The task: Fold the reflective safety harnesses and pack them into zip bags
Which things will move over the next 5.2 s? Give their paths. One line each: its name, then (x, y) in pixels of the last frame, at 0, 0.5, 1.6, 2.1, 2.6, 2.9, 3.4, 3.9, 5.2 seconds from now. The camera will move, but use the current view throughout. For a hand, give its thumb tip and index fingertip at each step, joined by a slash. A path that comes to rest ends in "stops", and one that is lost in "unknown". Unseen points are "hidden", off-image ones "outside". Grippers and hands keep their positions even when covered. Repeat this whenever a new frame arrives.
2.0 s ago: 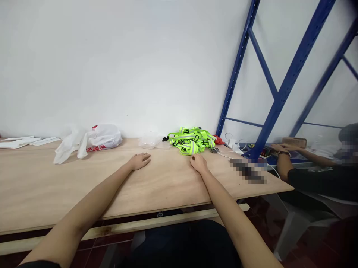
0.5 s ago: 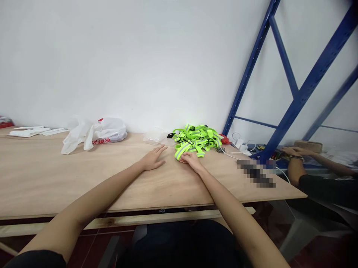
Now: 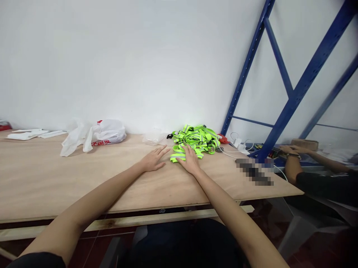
neon green reflective safety harness: (182, 153) (172, 159) (165, 158) (173, 161) (178, 162) (180, 164) (188, 168) (177, 174) (169, 169)
left hand: (165, 163)/(170, 149) (165, 155)/(168, 153) (139, 149)/(145, 145) (150, 150)/(154, 150) (158, 143)/(162, 141) (160, 166)/(159, 163) (160, 165)/(158, 166) (149, 143)/(149, 144) (109, 159)/(108, 158)
right hand: (177, 157)/(180, 149) (155, 181)/(157, 175) (199, 166)/(199, 158) (212, 163)/(212, 161) (204, 166)/(199, 157) (213, 171)/(206, 168) (212, 174)/(212, 175) (223, 167)/(219, 165) (204, 176)/(199, 172)

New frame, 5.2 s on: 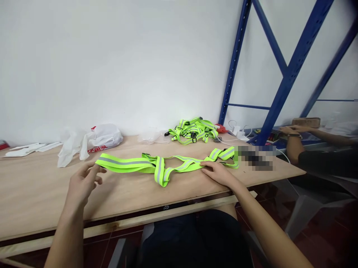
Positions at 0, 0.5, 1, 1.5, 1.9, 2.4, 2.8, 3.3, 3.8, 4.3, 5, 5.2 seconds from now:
neon green reflective safety harness: (166, 166) (167, 167) (168, 166) (170, 168) (171, 165) (173, 164) (175, 165) stops
left hand: (103, 164)/(102, 164) (143, 178)/(147, 175) (149, 185)/(151, 176) (159, 175)/(163, 169) (171, 182)/(171, 177) (175, 179)/(170, 182) (182, 178)/(181, 182) stops
right hand: (203, 168)/(198, 165) (196, 171)/(189, 163) (194, 173)/(189, 172) (190, 176)/(186, 175) (183, 178)/(188, 184) (181, 176)/(182, 181) (180, 180)/(179, 180) (183, 179)/(178, 177) stops

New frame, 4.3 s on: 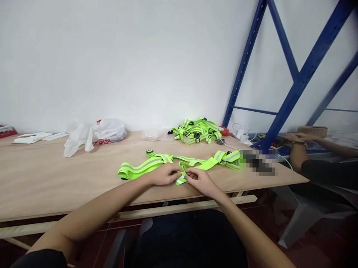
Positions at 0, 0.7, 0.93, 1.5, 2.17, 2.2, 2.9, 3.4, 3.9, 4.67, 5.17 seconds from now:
left hand: (182, 175)/(184, 178) (183, 174)/(183, 178) (184, 175)/(184, 178) (185, 176)/(187, 167) (171, 153)/(174, 150) (170, 152)/(173, 150) (169, 167)/(172, 160) (160, 153)/(159, 156) (155, 157)/(152, 159) (165, 158)/(165, 155) (168, 157)/(167, 159)
right hand: (184, 177)/(182, 176) (186, 177)/(181, 176) (187, 178)/(181, 176) (190, 179)/(183, 176) (205, 170)/(199, 168) (206, 169)/(201, 169) (215, 163)/(213, 166) (218, 166)/(221, 173) (221, 159)/(219, 156) (218, 166)/(216, 162) (217, 166)/(216, 163)

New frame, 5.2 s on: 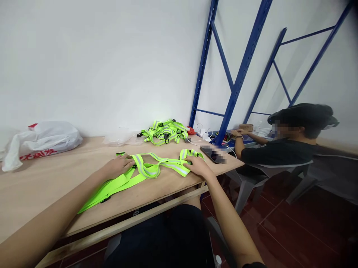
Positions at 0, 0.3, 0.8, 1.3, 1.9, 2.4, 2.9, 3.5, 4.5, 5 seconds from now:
left hand: (136, 162)/(136, 164) (134, 162)/(130, 165) (132, 158)/(123, 165) (138, 159)/(130, 160) (133, 159)/(132, 158) (131, 158)/(126, 162) (135, 157)/(128, 163) (139, 161)/(143, 158) (128, 157)/(126, 157) (138, 158)/(139, 157)
right hand: (184, 163)/(183, 160) (185, 162)/(183, 160) (195, 156)/(194, 151) (187, 162)/(187, 152) (187, 162)/(186, 153) (190, 162)/(189, 165) unknown

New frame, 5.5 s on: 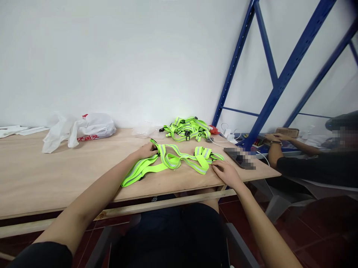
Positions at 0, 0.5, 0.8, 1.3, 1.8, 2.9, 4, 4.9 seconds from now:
neon green reflective safety harness: (171, 160) (171, 161) (171, 160) (168, 158) (168, 159) (165, 165) (170, 164) (172, 145)
right hand: (213, 166)/(210, 166) (213, 166)/(210, 166) (213, 166)/(210, 166) (213, 166)/(209, 166) (213, 166)/(210, 166) (198, 176)/(198, 165) (194, 179)/(193, 172) (208, 152)/(209, 152)

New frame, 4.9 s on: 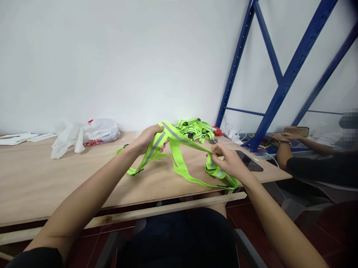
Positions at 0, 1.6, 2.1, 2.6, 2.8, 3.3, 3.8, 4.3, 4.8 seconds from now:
neon green reflective safety harness: (175, 149) (157, 130) (155, 133) (149, 137) (149, 135) (145, 143) (148, 143) (147, 146) (152, 148)
right hand: (212, 155)/(213, 154) (242, 102)/(246, 99) (239, 110)/(239, 107) (232, 120)/(232, 119) (230, 116)/(234, 117) (233, 125)/(232, 128) (240, 130)/(239, 134) (220, 139)/(219, 131) (226, 119)/(226, 128)

